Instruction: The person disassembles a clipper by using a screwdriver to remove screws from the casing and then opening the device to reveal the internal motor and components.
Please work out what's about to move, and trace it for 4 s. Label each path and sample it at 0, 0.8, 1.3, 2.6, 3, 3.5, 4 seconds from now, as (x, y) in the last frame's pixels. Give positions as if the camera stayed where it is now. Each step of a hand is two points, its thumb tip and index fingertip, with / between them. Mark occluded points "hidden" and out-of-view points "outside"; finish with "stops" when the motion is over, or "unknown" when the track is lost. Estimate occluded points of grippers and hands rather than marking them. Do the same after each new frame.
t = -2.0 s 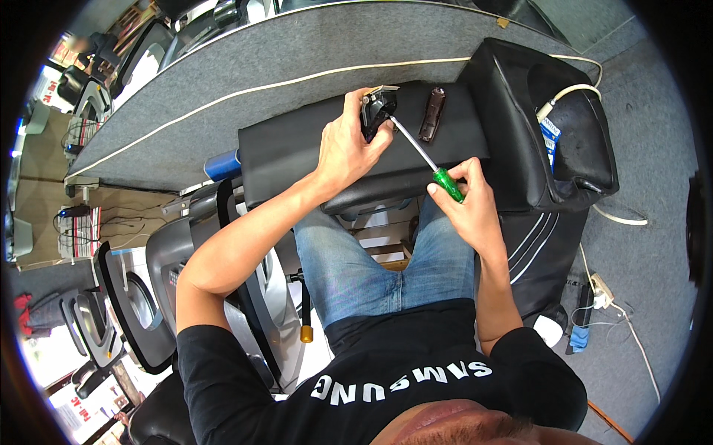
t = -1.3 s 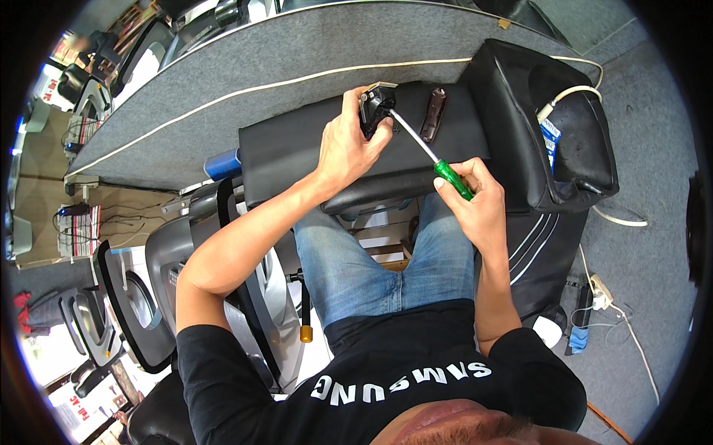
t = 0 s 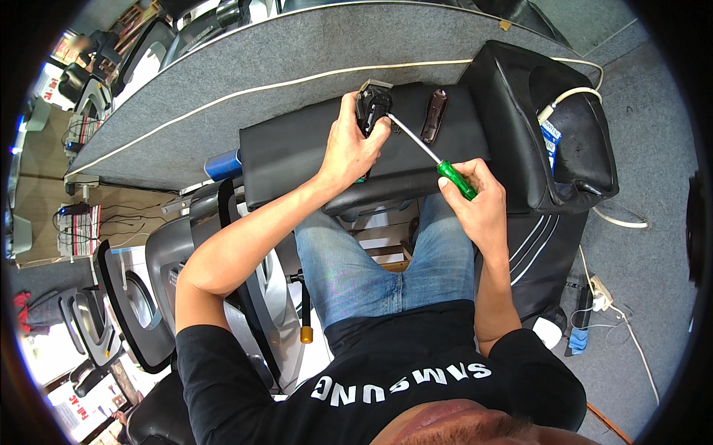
black hair clipper: (371, 117) (378, 122) (379, 121) (368, 132) (359, 142) (353, 138) (344, 131)
green-handled screwdriver: (435, 159) (433, 164) (434, 163) (435, 171) (433, 183) (423, 169) (421, 160)
left hand: (385, 121)/(371, 102) (389, 128)/(373, 97) (389, 127)/(372, 97) (384, 139)/(371, 116) (371, 149)/(355, 130) (364, 143)/(346, 124) (358, 139)/(340, 120)
right hand: (443, 179)/(451, 172) (440, 182)/(454, 180) (440, 180)/(453, 176) (458, 195)/(464, 186) (456, 194)/(458, 189) (445, 191)/(456, 180) (444, 183)/(463, 166)

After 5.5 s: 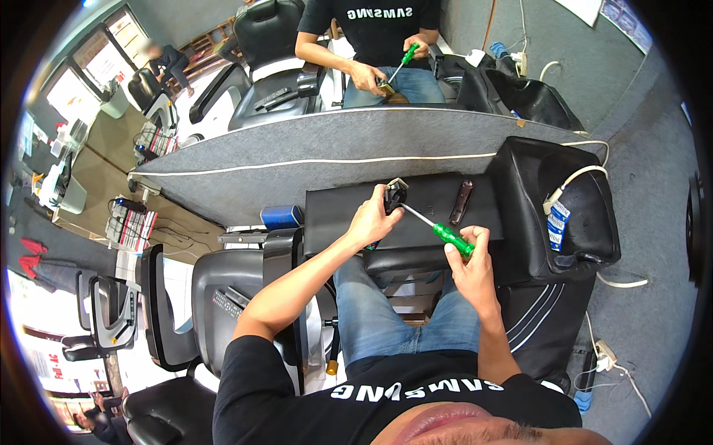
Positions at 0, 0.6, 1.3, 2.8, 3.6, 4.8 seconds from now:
green-handled screwdriver: (437, 228) (442, 234) (442, 237) (433, 235) (435, 233) (430, 213)
left hand: (400, 211)/(386, 193) (404, 216)/(392, 197) (405, 217)/(392, 199) (399, 210)/(385, 195) (400, 210)/(385, 194) (394, 198)/(379, 184)
right hand: (449, 243)/(463, 236) (455, 251)/(467, 243) (452, 252)/(465, 244) (443, 252)/(453, 241) (451, 244)/(460, 243) (443, 229)/(460, 224)

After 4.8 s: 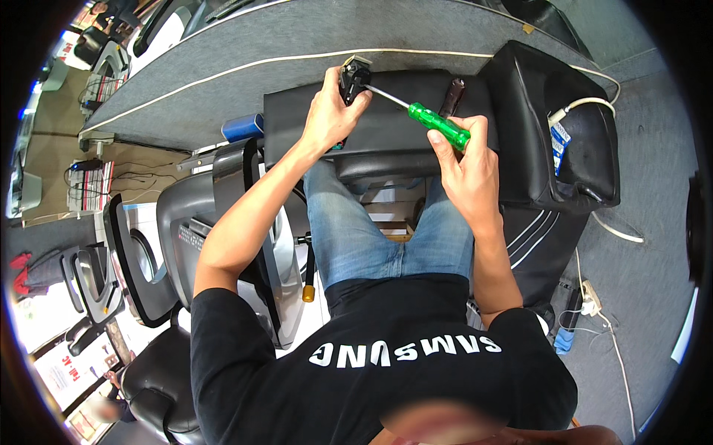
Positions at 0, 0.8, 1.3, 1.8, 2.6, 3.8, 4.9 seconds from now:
black hair clipper: (351, 89) (345, 100) (354, 101) (356, 102) (355, 102) (369, 102) (372, 108)
green-handled screwdriver: (414, 110) (460, 122) (422, 108) (418, 106) (416, 107) (403, 89) (386, 100)
left hand: (367, 93)/(348, 77) (367, 91)/(348, 81) (378, 86)/(365, 83) (379, 87)/(367, 84) (380, 90)/(366, 83) (387, 110)/(377, 88) (383, 118)/(371, 92)
right hand: (432, 131)/(453, 126) (436, 141)/(434, 132) (420, 118)/(425, 118) (416, 116)/(424, 120) (413, 114)/(422, 118) (385, 96)/(389, 97) (384, 110)/(391, 101)

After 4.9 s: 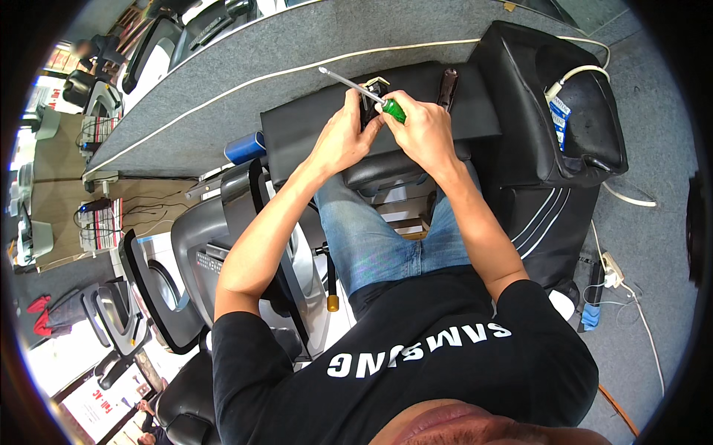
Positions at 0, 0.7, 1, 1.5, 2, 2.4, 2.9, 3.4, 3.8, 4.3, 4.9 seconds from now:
green-handled screwdriver: (381, 101) (389, 100) (391, 97) (387, 104) (416, 110) (427, 136) (427, 135) (431, 129) (429, 131) (429, 137) (435, 121)
left hand: (381, 120)/(365, 95) (385, 122)/(367, 96) (381, 117)/(369, 89) (370, 109)/(368, 93) (368, 102)/(362, 86) (368, 102)/(357, 83) (372, 104)/(360, 84) (372, 108)/(358, 86) (371, 108)/(356, 87) (373, 111)/(359, 90) (373, 108)/(361, 92)
right hand: (381, 112)/(386, 101) (380, 108)/(388, 99) (380, 105)/(389, 100) (380, 107)/(387, 98) (423, 125)/(430, 113) (443, 151)/(446, 137) (444, 149)/(445, 134) (445, 142)/(447, 125) (441, 147)/(446, 126) (441, 143)/(447, 136) (461, 137)/(468, 124)

